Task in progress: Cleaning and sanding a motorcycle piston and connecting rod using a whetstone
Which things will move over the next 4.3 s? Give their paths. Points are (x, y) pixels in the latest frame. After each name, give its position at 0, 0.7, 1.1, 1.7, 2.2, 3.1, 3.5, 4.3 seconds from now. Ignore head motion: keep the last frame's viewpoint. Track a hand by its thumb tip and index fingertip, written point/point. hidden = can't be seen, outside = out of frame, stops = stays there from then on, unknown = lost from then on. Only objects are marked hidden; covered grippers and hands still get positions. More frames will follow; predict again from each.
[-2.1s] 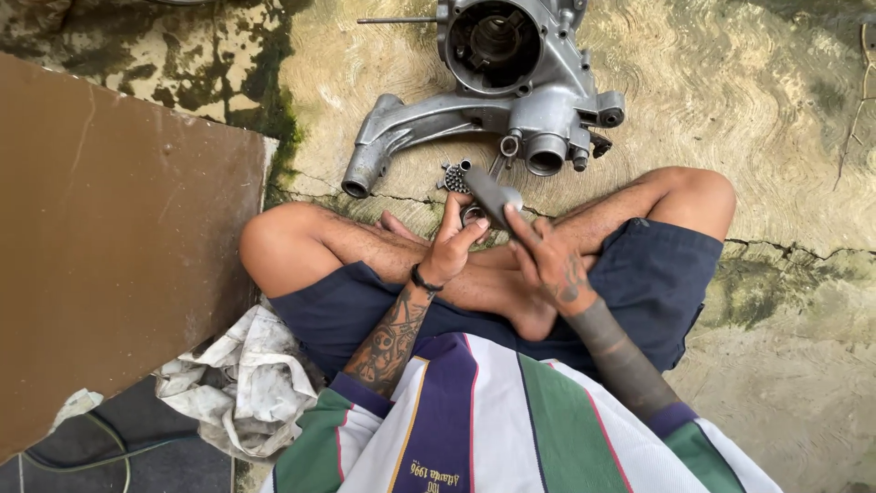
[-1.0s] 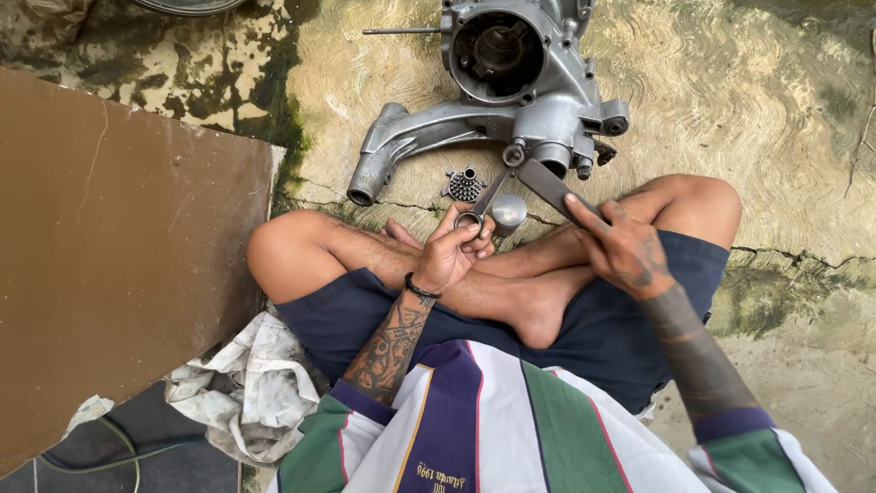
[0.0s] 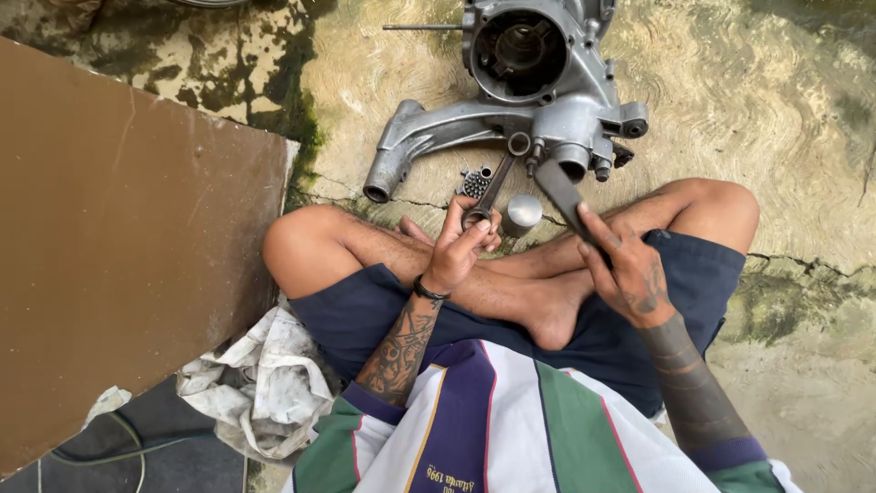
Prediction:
steel connecting rod: (498, 179) (540, 204) (547, 218) (530, 206) (566, 227) (554, 228) (536, 232) (556, 220)
dark flat-handled wire brush: (575, 205) (535, 227) (529, 233) (545, 240) (552, 242) (567, 255) (592, 234) (649, 239)
left hand: (485, 223)/(482, 209) (514, 243)/(523, 218) (515, 256)/(521, 220) (500, 243)/(503, 228) (519, 258)/(539, 242) (523, 263)/(522, 244) (516, 262)/(517, 241) (531, 268)/(530, 245)
right hand: (583, 248)/(581, 206) (553, 266)/(542, 228) (552, 269)/(535, 233) (572, 272)/(550, 240) (582, 277)/(556, 245) (598, 285)/(571, 258) (616, 272)/(597, 239) (637, 265)/(656, 232)

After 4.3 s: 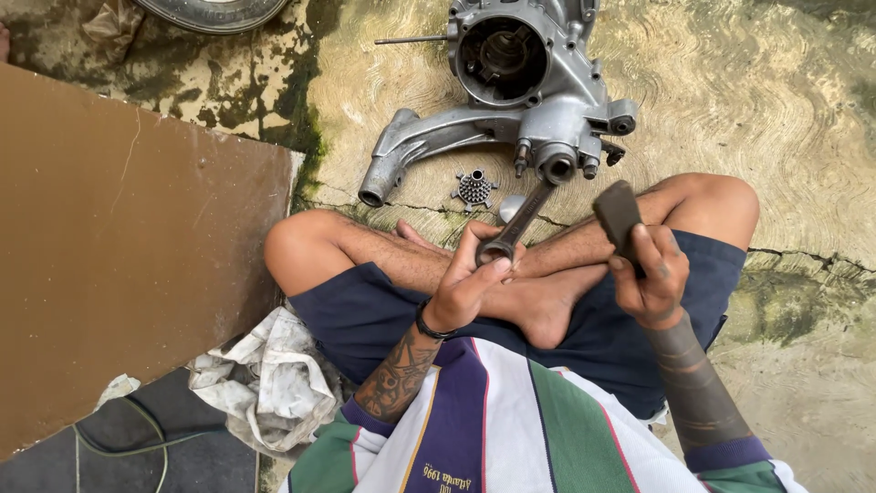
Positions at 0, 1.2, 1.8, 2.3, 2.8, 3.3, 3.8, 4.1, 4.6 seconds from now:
steel connecting rod: (527, 212) (529, 196) (523, 197) (534, 191) (510, 179) (522, 184) (518, 183) (515, 183) (511, 198)
dark flat-handled wire brush: (627, 230) (561, 242) (547, 241) (553, 237) (550, 235) (549, 242) (557, 229) (553, 229) (561, 215)
left hand: (504, 260)/(503, 237) (506, 262)/(502, 244) (499, 256)/(496, 243) (505, 243)/(506, 227) (487, 233)/(487, 218) (495, 251)/(495, 228) stops
right hand: (618, 256)/(631, 222) (578, 281)/(570, 249) (568, 274)/(552, 243) (570, 273)/(560, 245) (564, 273)/(558, 242) (567, 283)/(558, 253) (581, 269)/(566, 235) (575, 270)/(561, 235) (576, 256)/(566, 218)

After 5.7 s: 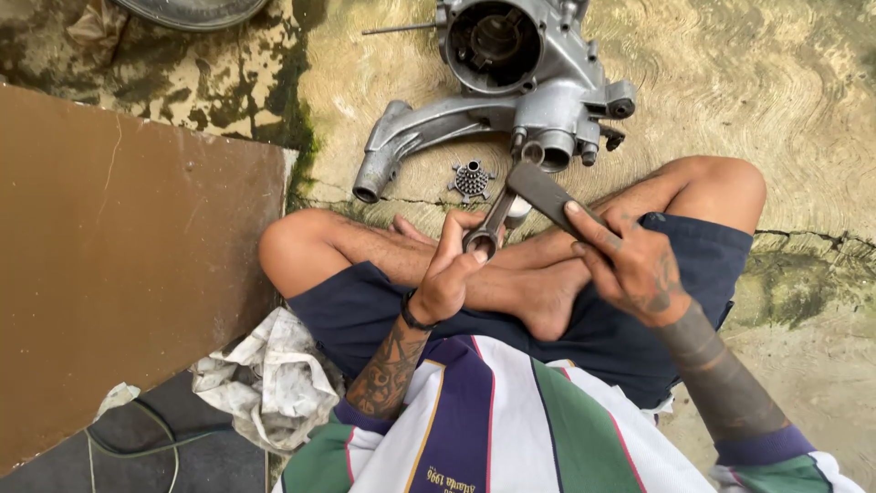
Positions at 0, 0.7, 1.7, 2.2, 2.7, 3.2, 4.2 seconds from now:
steel connecting rod: (504, 201) (512, 192) (481, 184) (509, 204) (521, 201) (542, 200) (531, 195)
dark flat-handled wire brush: (560, 205) (553, 184) (498, 228) (529, 251) (525, 241) (539, 240) (529, 231)
left hand: (485, 252)/(485, 227) (499, 245)/(498, 226) (468, 246)/(462, 230) (481, 263)/(479, 246) (490, 267)/(489, 238) (510, 270)/(506, 249) (500, 271)/(493, 247)
right hand: (581, 249)/(568, 209) (566, 222)/(557, 191) (526, 271)/(504, 229) (555, 287)/(530, 248) (546, 282)/(532, 242) (554, 283)/(549, 242) (542, 279)/(538, 236)

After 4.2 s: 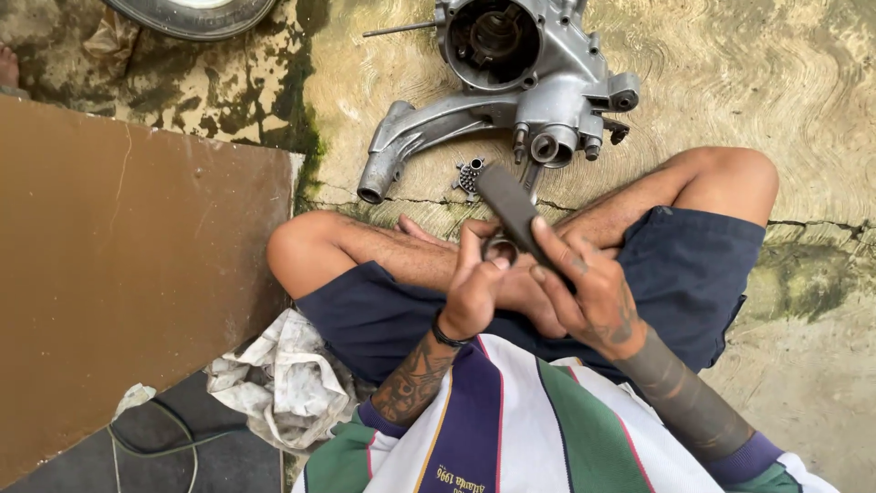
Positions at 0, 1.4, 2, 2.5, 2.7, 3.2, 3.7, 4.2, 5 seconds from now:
steel connecting rod: (528, 188) (524, 202) (550, 218) (573, 218) (589, 227) (564, 212) (583, 250) (595, 248) (507, 241)
dark flat-handled wire brush: (527, 223) (581, 273) (566, 261) (560, 244) (563, 242) (624, 220) (728, 173) (752, 184) (655, 242)
left hand: (500, 265)/(492, 241) (495, 280)/(491, 244) (501, 278)/(506, 253) (532, 267)/(536, 246) (550, 273)/(550, 258) (515, 256)/(528, 227) (517, 297)/(538, 267) (528, 271)/(549, 243) (494, 202)/(515, 175)
right hand: (542, 272)/(536, 229) (589, 318)/(591, 270) (598, 292)/(579, 259) (588, 275)/(563, 247) (586, 276)/(564, 241) (622, 266)/(642, 211) (688, 222)/(709, 181) (671, 244)/(741, 163) (650, 280)/(653, 219)

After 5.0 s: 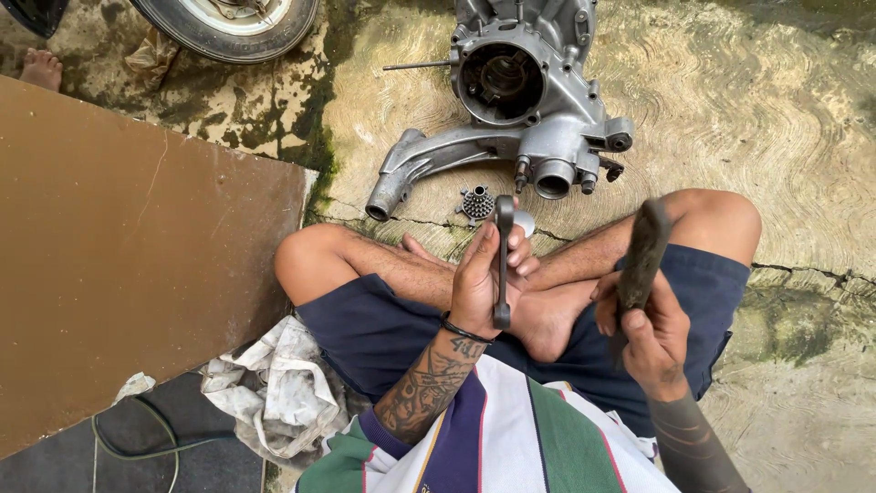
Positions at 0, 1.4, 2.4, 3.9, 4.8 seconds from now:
steel connecting rod: (502, 264) (517, 283) (514, 265) (514, 276) (519, 281)
dark flat-handled wire brush: (639, 274) (585, 261) (547, 301) (572, 256) (569, 258)
left hand: (493, 226)/(514, 204) (520, 249)/(534, 223) (513, 236)/(525, 215) (519, 248)/(529, 227) (529, 258)/(522, 252)
right hand: (634, 309)/(638, 252) (597, 280)/(571, 255) (557, 325)/(530, 300) (590, 276)/(560, 254) (582, 276)/(557, 255)

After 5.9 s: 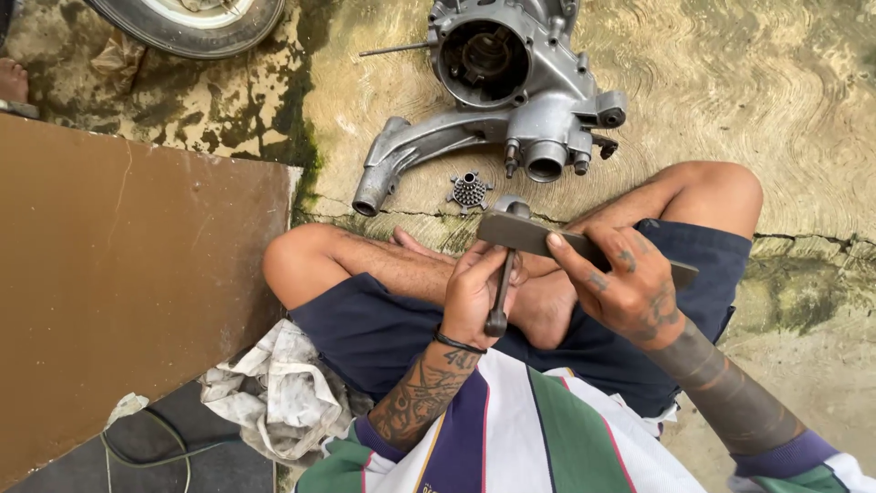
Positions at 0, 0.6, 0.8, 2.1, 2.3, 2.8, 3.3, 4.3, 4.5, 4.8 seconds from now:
steel connecting rod: (506, 270) (521, 274) (495, 263) (510, 266) (523, 270) (522, 274) (494, 264) (504, 256) (518, 263) (524, 267)
dark flat-handled wire brush: (568, 245) (563, 244) (572, 240) (576, 241) (569, 240) (569, 243) (640, 195) (610, 227) (583, 248) (580, 273)
left hand: (508, 249)/(509, 238) (524, 253)/(531, 228) (505, 241)/(510, 214) (510, 237)/(517, 206) (526, 245)/(529, 215) (525, 251)/(528, 235) (496, 239)/(502, 214) (491, 263)/(501, 227) (505, 270)/(515, 235) (514, 275)/(524, 246)
right hand: (572, 258)/(552, 239) (571, 259)/(547, 239) (577, 257)/(557, 240) (581, 257)/(565, 239) (570, 257)/(557, 240) (569, 258)/(552, 239) (635, 231)/(656, 174) (613, 249)/(608, 209) (591, 265)/(579, 226) (586, 295)/(571, 255)

